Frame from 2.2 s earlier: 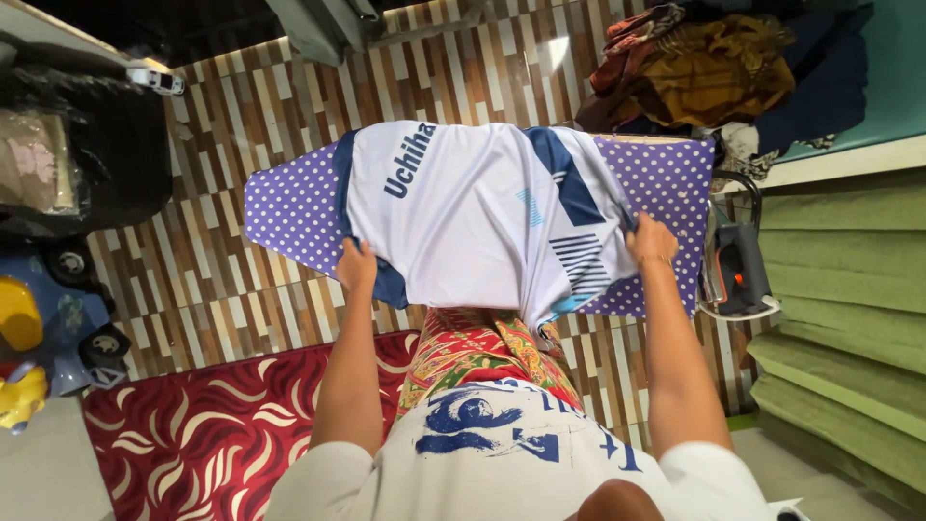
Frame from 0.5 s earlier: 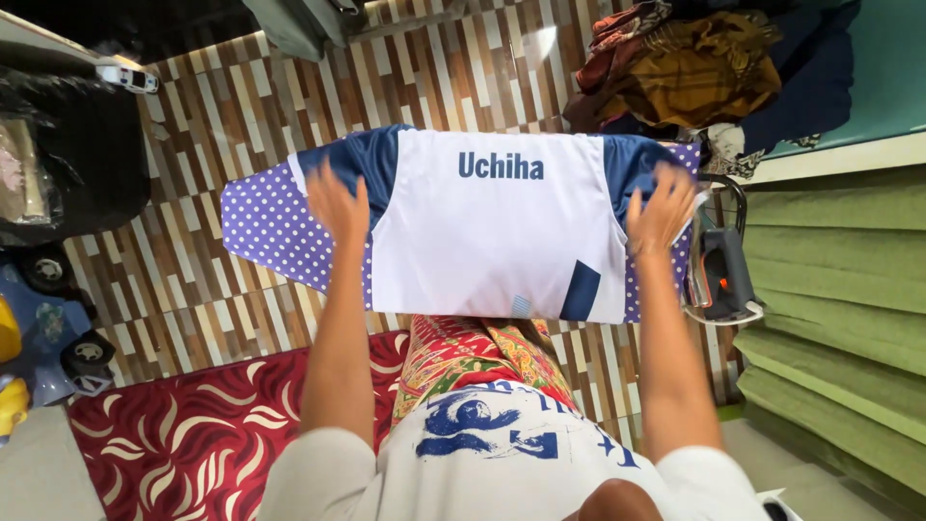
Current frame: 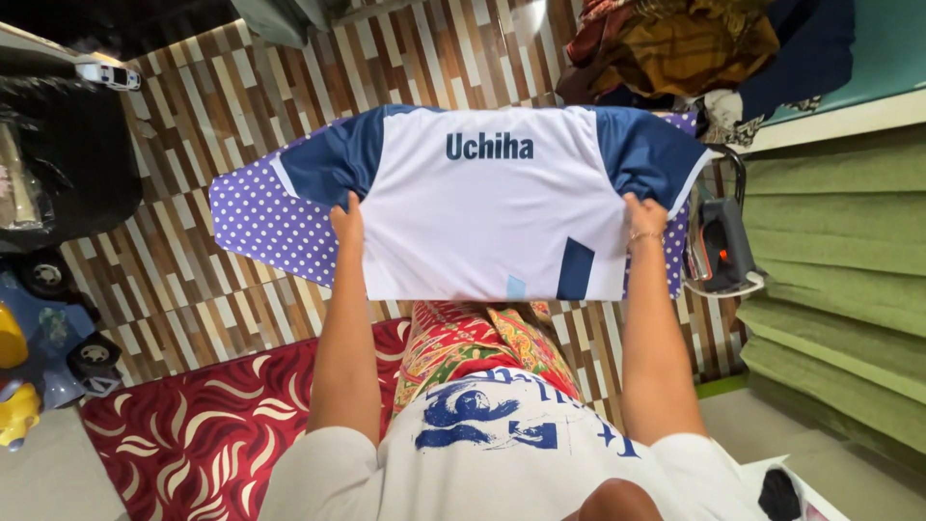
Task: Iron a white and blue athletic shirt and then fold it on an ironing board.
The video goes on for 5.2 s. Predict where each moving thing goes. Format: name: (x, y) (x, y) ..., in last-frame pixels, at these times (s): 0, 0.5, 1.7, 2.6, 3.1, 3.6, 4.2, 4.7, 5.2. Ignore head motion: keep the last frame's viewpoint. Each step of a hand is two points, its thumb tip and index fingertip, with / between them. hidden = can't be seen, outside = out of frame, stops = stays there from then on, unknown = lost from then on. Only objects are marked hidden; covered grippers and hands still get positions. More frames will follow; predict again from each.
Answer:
grey clothes iron: (719, 243) (719, 243) (735, 265) (549, 158) (560, 226) (578, 193) (577, 160) (564, 123) (530, 193)
left hand: (356, 186)/(351, 190) (366, 251)/(362, 258) (434, 287)/(421, 255) (409, 273)/(406, 253) (555, 131)/(565, 126) (595, 113)/(599, 102) (513, 133)/(513, 103) (466, 226)/(458, 190) (426, 186)/(416, 154)
right hand: (626, 190)/(633, 207) (614, 253)/(624, 252) (739, 238)/(757, 246) (524, 157)/(550, 153) (563, 213)/(565, 222) (581, 177)/(584, 192) (576, 141)/(584, 155) (559, 95)/(577, 97) (515, 201)/(527, 191)

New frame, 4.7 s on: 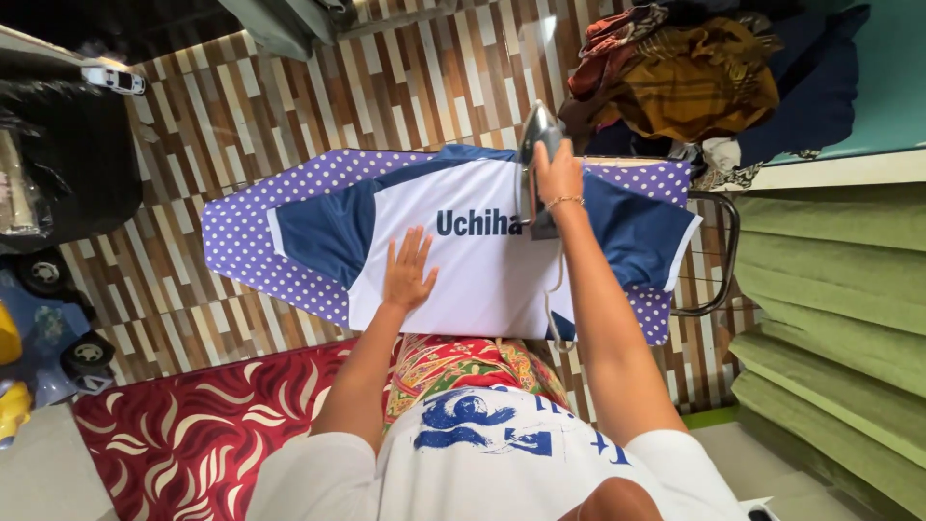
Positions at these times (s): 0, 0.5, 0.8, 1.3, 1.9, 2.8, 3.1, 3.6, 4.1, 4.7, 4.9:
grey clothes iron: (541, 171) (501, 241) (463, 184) (418, 190) (370, 221) (504, 197) (481, 184) (428, 165) (456, 235) (517, 215) (531, 206)
left hand: (437, 267)/(430, 232) (399, 224)/(390, 193) (355, 188)/(346, 177) (343, 173)/(337, 173) (329, 182)/(323, 184) (331, 181)/(327, 180) (333, 181)/(327, 181) (333, 176)/(331, 179) (330, 174)/(321, 151) outside/(278, 481) (144, 471)/(352, 429)
right hand: (535, 146)/(555, 146) (485, 250)/(499, 239) (442, 199)/(470, 182) (397, 182)/(427, 176) (347, 206)/(371, 200) (481, 218)/(505, 197) (458, 198)/(483, 172) (404, 181)/(439, 166) (428, 239)/(459, 228) (504, 202)/(534, 207) (525, 184)/(553, 192)

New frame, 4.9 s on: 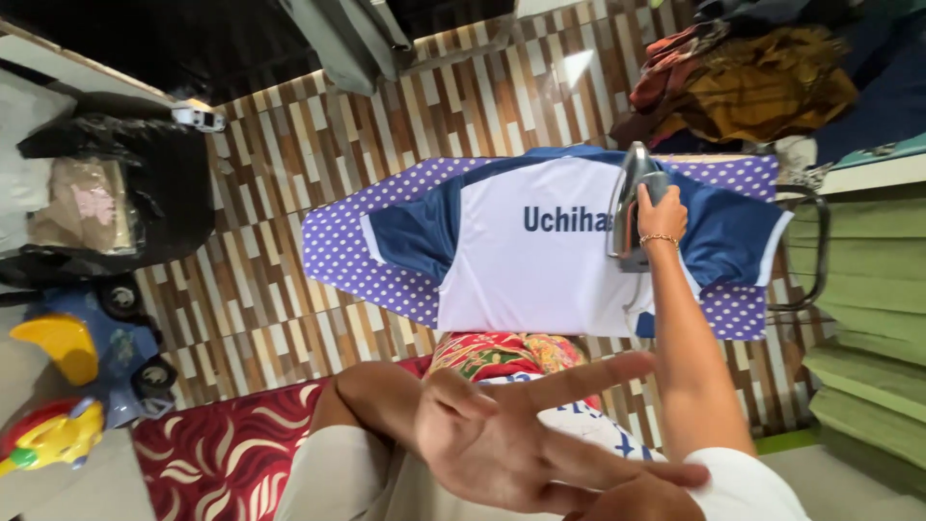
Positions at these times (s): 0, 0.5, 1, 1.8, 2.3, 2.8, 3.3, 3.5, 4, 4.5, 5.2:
grey clothes iron: (637, 208) (637, 202) (592, 231) (527, 191) (507, 194) (595, 192) (630, 218) (586, 260) (675, 286) (596, 282) (553, 282)
left hand: (480, 398)/(646, 369) (487, 356)/(659, 343) (482, 188)/(462, 132) (422, 195)/(417, 194) (427, 193)/(423, 194) (427, 194)/(422, 196) (428, 195)/(421, 197) (432, 194)/(424, 196) (434, 247)/(427, 236) (481, 287)/(471, 288) (463, 245)/(463, 261)
right hand: (631, 186)/(658, 194) (642, 179)/(663, 180) (585, 229)/(602, 219) (510, 191)/(530, 177) (490, 178)/(510, 175) (581, 186)/(601, 187) (618, 210)/(637, 223) (585, 261)/(599, 264) (664, 298)/(682, 296) (579, 288)/(593, 277) (532, 303)/(545, 278)

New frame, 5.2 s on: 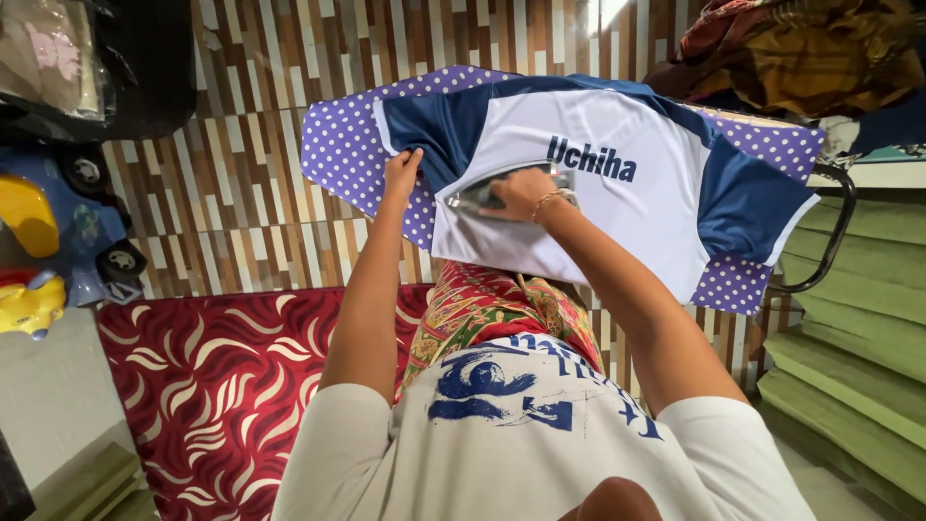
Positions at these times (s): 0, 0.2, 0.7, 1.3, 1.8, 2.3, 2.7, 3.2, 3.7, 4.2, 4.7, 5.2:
white and blue athletic shirt: (583, 188) (583, 188) (583, 188) (583, 188) (569, 182) (556, 183) (545, 188) (538, 189) (542, 201) (568, 209) (592, 209) (575, 203)
grey clothes iron: (506, 195) (472, 221) (502, 191) (508, 167) (479, 106) (496, 121) (650, 208) (689, 234) (780, 275) (743, 215) (735, 246) (744, 212)
left hand: (421, 146)/(419, 164) (418, 146)/(418, 153) (413, 146)/(412, 147) (388, 137)/(395, 138) (390, 123)/(389, 134) (372, 118)/(373, 133) (373, 120)/(369, 134) (394, 140)/(374, 140) (375, 146)/(358, 156) (689, 292)/(691, 264) (690, 243)/(719, 212) (707, 160)/(690, 148)
right hand: (479, 213)/(499, 192) (445, 250)/(459, 223) (469, 212)/(495, 194) (485, 145)/(501, 156) (459, 74)/(480, 89) (478, 99)/(503, 97) (648, 190)/(670, 201) (712, 222)/(735, 236) (812, 252)/(833, 267) (769, 212)/(791, 224) (759, 261)/(785, 253) (780, 198)/(790, 203)

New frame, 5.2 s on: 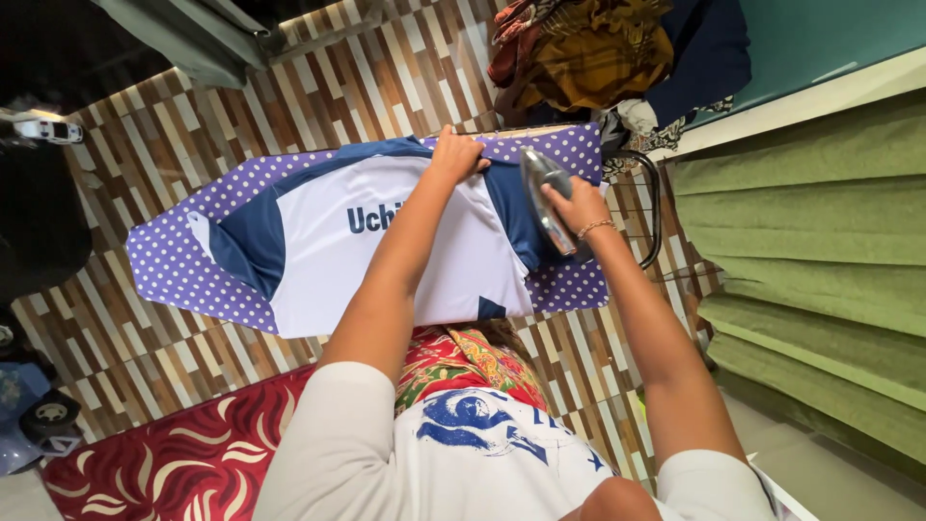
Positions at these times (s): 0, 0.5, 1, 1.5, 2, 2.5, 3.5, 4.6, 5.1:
white and blue athletic shirt: (394, 239) (390, 243) (392, 249) (374, 248) (371, 189) (388, 233) (399, 235) (405, 226) (396, 237)
grey clothes iron: (551, 200) (623, 221) (616, 248) stops
left hand: (493, 166)/(477, 159) (319, 251)/(296, 232) (240, 252)/(204, 271) (179, 219)/(183, 219) (91, 104)/(104, 106) (239, 184)/(226, 188) (269, 344)/(261, 347) (266, 264)/(262, 268) (260, 336)/(253, 330)
right hand: (543, 187)/(563, 187) (617, 204)/(644, 206) (578, 233)/(601, 220) (529, 216)/(534, 216) (546, 66)/(552, 66) (475, 167)/(497, 168) (521, 320)/(530, 319) (506, 260)/(514, 256) (552, 263)/(561, 256)

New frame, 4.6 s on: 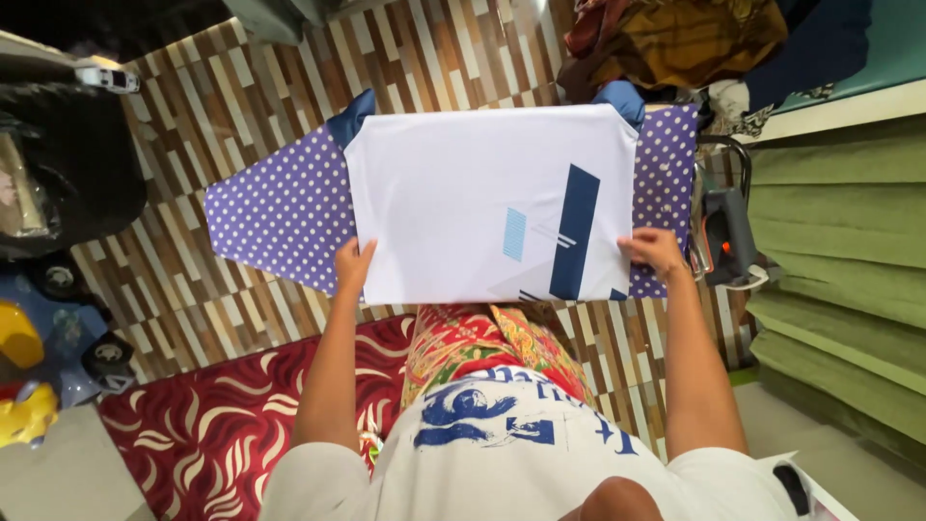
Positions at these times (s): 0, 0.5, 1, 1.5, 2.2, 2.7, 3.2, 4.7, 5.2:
white and blue athletic shirt: (495, 203) (486, 220) (491, 202) stops
grey clothes iron: (725, 234) (725, 234) (730, 247) (524, 216) (584, 226) (615, 176) (617, 166) (528, 148) (480, 134)
left hand: (373, 235)/(366, 240) (366, 307)/(357, 300) (443, 283)/(420, 240) (464, 279)/(433, 210) (463, 282)/(433, 213) (467, 281)/(436, 211) (468, 281)/(438, 209) (467, 280)/(431, 217) (445, 263)/(439, 225)
right hand: (616, 239)/(620, 235) (666, 243)/(674, 236) (725, 234)/(747, 247) (523, 198)/(523, 199) (586, 205)/(592, 212) (607, 160)/(626, 167) (609, 154)/(631, 155) (501, 145)/(531, 141) (448, 138)/(477, 125)

